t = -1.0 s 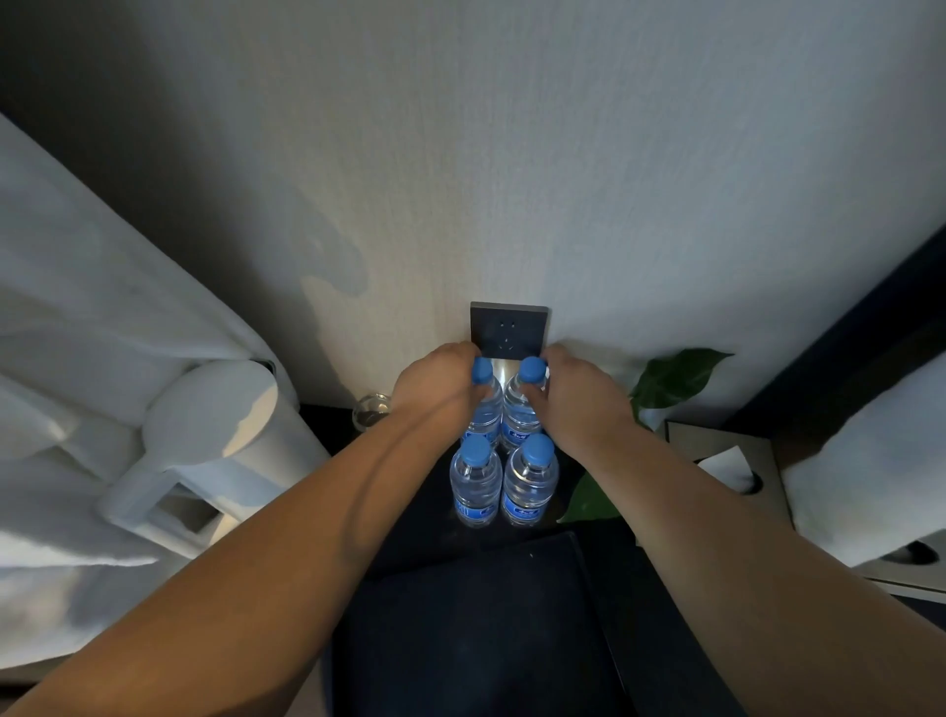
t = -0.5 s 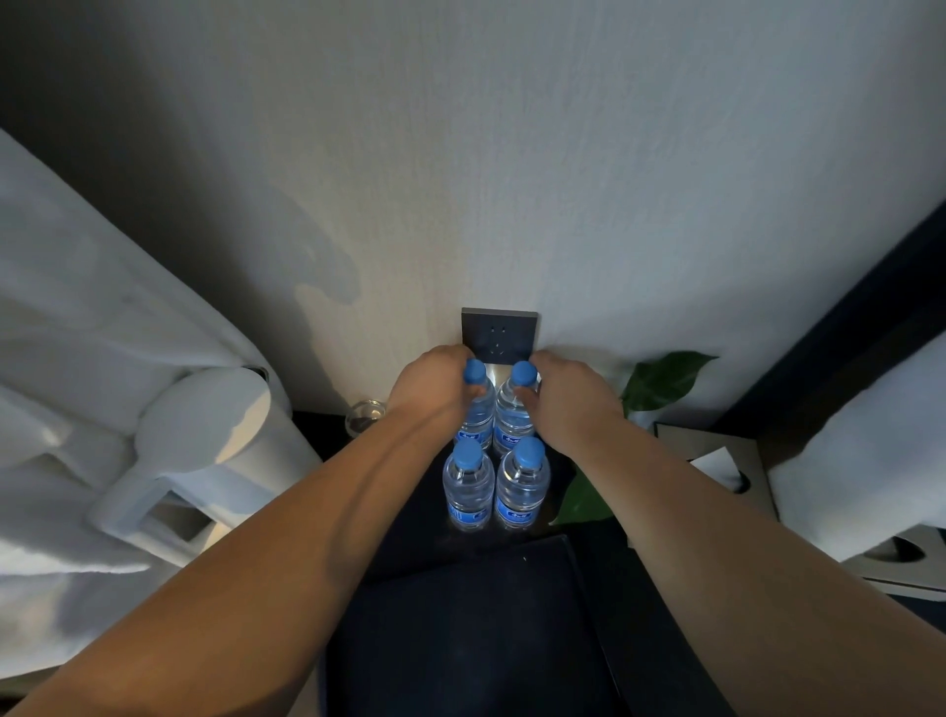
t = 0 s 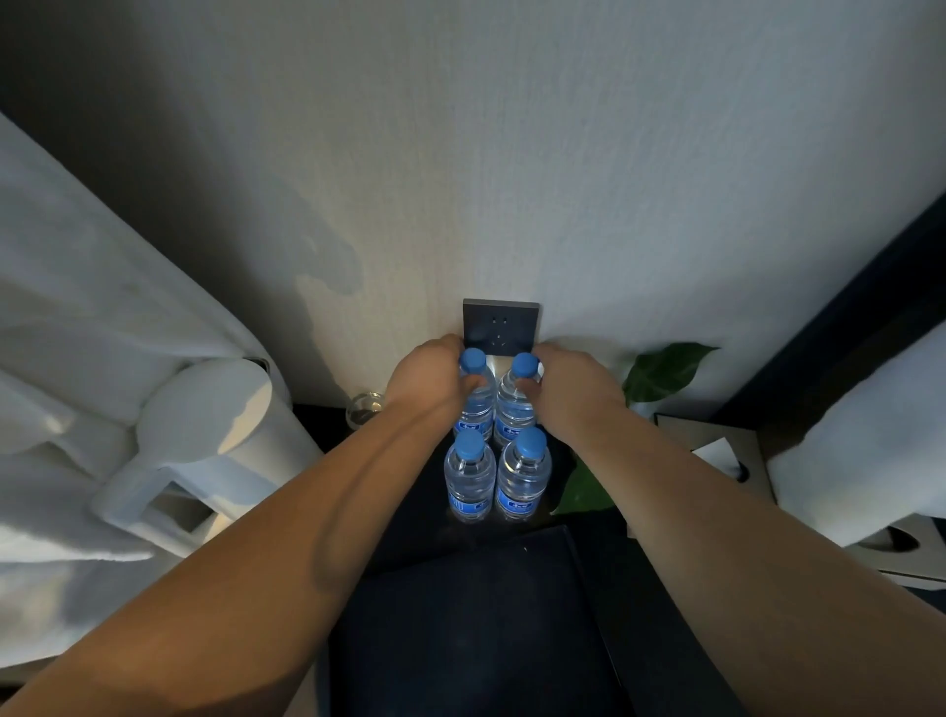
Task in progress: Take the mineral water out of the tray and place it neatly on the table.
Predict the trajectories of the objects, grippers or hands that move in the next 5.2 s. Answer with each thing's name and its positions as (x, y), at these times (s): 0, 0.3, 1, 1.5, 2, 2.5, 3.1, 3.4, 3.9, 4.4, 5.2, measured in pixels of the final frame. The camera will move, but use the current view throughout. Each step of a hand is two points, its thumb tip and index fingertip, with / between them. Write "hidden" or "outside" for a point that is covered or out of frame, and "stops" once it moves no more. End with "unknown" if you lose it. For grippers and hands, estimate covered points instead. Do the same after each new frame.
water bottle with blue cap: (470, 478) (470, 478) (471, 481) (469, 473) (465, 458) (467, 456) (462, 451) stops
water bottle with blue cap: (523, 475) (523, 475) (516, 480) (518, 473) (512, 460) (512, 459) (507, 453) (509, 449) stops
left hand: (478, 373)/(460, 354) (476, 384)/(455, 393) (486, 450)/(465, 435) (479, 435)/(454, 432) (473, 420)/(453, 417) (474, 420)/(461, 409) (469, 422)/(467, 397) (469, 415)/(467, 396) (467, 408)/(467, 391) (467, 409)/(466, 386) (467, 412)/(457, 395)
right hand: (524, 371)/(534, 359) (527, 384)/(544, 372) (514, 453)/(529, 437) (519, 442)/(527, 428) (508, 429)/(522, 415) (507, 432)/(517, 410) (510, 426)/(514, 403) (514, 419)/(520, 406) (514, 413)/(521, 399) (512, 415)/(519, 399) (511, 414)/(521, 386)

